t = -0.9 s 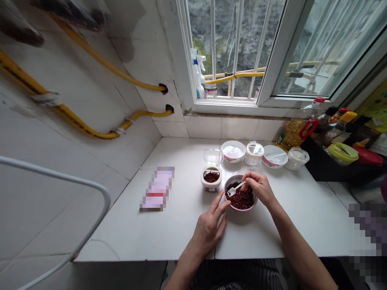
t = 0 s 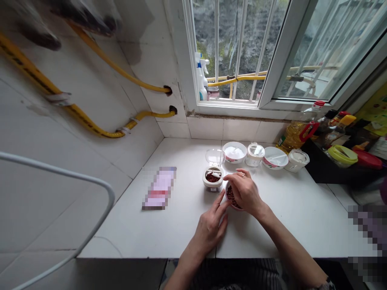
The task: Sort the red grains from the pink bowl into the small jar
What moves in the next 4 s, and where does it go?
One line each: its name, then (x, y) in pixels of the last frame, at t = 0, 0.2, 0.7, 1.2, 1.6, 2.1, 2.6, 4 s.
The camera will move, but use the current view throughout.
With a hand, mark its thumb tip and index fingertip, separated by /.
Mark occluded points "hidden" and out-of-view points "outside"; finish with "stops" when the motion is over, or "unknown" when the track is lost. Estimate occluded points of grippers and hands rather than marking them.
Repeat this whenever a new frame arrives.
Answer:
small white plastic spoon: (235, 181) (234, 179) (238, 187) (238, 192) (239, 195) (237, 194) (237, 192) (239, 185)
right hand: (232, 181)/(222, 182) (246, 175)/(241, 176) (247, 178)/(244, 182) (247, 182)/(243, 187) (246, 184)/(243, 189) (246, 185)/(243, 187) (246, 183)/(244, 185) (249, 178)/(244, 181)

